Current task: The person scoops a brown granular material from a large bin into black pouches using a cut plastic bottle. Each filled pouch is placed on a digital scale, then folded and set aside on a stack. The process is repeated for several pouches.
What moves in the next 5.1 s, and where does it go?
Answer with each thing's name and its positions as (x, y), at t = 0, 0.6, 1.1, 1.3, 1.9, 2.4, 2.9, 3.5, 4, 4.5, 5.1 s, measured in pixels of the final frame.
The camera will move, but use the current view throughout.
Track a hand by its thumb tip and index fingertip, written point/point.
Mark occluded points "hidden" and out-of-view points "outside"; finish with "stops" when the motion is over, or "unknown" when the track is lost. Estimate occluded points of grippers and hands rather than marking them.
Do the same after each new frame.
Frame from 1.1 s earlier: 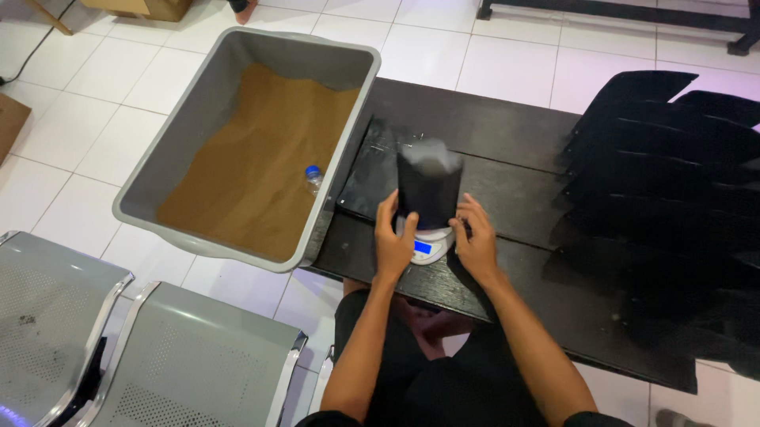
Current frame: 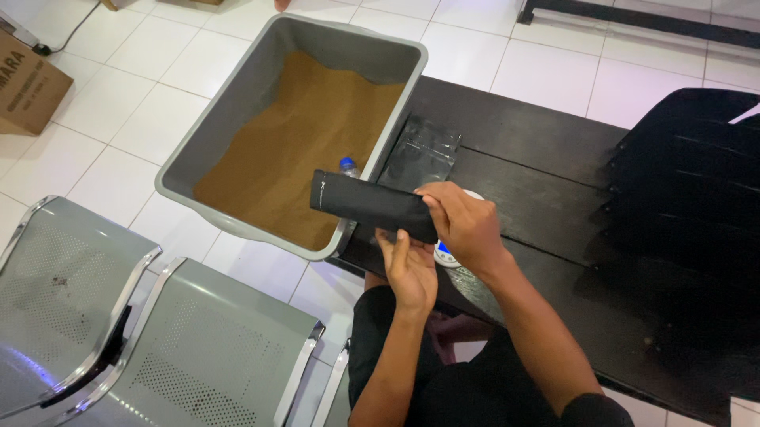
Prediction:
black stand-up pouch: (378, 206) (372, 205) (372, 205) (368, 203) (378, 203) (465, 186) (466, 199) (466, 199) (462, 205) (476, 231) (489, 248)
left hand: (402, 231)/(378, 216) (401, 230)/(378, 214) (400, 235)/(382, 217) (399, 234)/(380, 214) (396, 233)/(359, 214) (446, 214)/(430, 177) (426, 232)/(404, 199) (427, 221)/(407, 195) (445, 197)/(439, 198) (488, 243)/(469, 227) (500, 240)/(492, 231)
right hand: (426, 196)/(420, 195) (416, 190)/(411, 189) (415, 191)/(410, 190) (414, 194)/(409, 191) (429, 213)/(430, 206) (484, 212)/(490, 209) (505, 224)/(513, 210) (502, 225)/(505, 216) (474, 213)/(482, 204) (481, 246)/(496, 221) (499, 237)/(503, 232)

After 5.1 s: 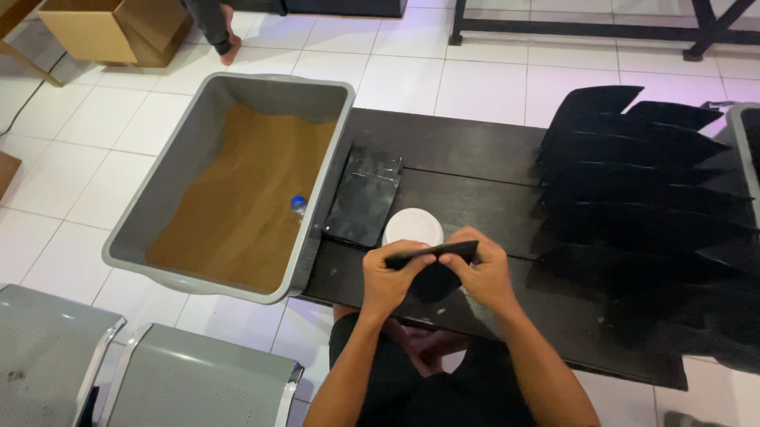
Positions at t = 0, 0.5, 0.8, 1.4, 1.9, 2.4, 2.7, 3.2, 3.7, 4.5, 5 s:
black stand-up pouch: (432, 266) (447, 269) (461, 271) (519, 298) (609, 309) (635, 293) (624, 298) (637, 291) (570, 285) stops
black stand-up pouch: (363, 196) (363, 196) (363, 196) (363, 196) (363, 196) (363, 196) (363, 196) (363, 196) (363, 196) (365, 223) (392, 252)
left hand: (438, 257)/(429, 250) (456, 260)/(448, 255) (455, 255)/(458, 260) (497, 276)/(505, 276) (611, 315)/(621, 291) (621, 305)/(610, 278) (595, 307)/(590, 293) (608, 298)/(593, 268) (363, 259)/(365, 252) (364, 243)/(351, 230) (367, 258)/(356, 235)
right hand: (438, 254)/(443, 248) (450, 258)/(460, 256) (468, 253)/(474, 254) (520, 286)/(527, 277) (662, 358)/(682, 346) (550, 352)/(557, 343) (538, 338)/(545, 328) (529, 330)/(535, 317) (386, 253)/(385, 226) (372, 259)/(370, 252) (428, 242)/(434, 208)

